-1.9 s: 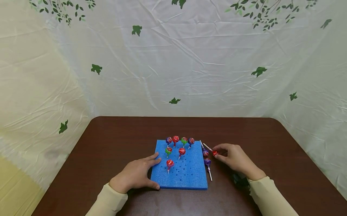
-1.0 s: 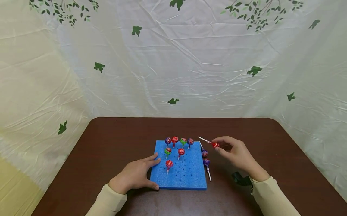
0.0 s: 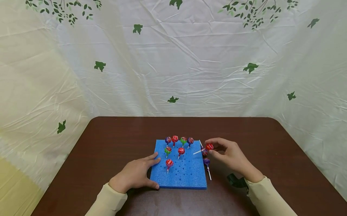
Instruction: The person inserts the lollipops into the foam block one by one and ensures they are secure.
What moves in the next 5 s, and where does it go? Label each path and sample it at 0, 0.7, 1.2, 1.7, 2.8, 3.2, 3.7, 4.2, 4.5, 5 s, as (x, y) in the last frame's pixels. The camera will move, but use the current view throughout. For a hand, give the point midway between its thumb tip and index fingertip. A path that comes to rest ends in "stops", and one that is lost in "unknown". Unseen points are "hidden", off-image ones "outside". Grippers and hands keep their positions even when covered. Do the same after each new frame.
red lollipop: (209, 147) (200, 150) (196, 150) (195, 151) (193, 153) stops
right hand: (213, 147) (204, 150) (200, 150) (198, 151) (198, 152) (206, 148) (211, 151) (213, 158) (211, 160) (211, 161)

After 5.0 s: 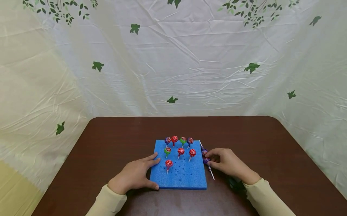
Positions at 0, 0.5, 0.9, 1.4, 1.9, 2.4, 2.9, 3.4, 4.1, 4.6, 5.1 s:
purple lollipop: (207, 160) (208, 160) (210, 158) (212, 154) (206, 151) (199, 153) (186, 157) (184, 160) stops
right hand: (211, 160) (212, 159) (214, 156) (215, 152) (210, 150) (203, 153) (191, 156) (188, 160) stops

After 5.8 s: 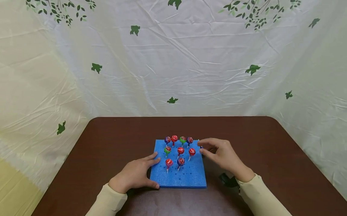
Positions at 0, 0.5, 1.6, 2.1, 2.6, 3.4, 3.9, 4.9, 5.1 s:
purple lollipop: (204, 152) (204, 152) (207, 156) (207, 156) (207, 150) (206, 147) (200, 153) (196, 158) (196, 158)
right hand: (204, 148) (211, 146) (211, 154) (211, 154) (211, 149) (209, 147) (205, 153) (201, 158) (201, 157)

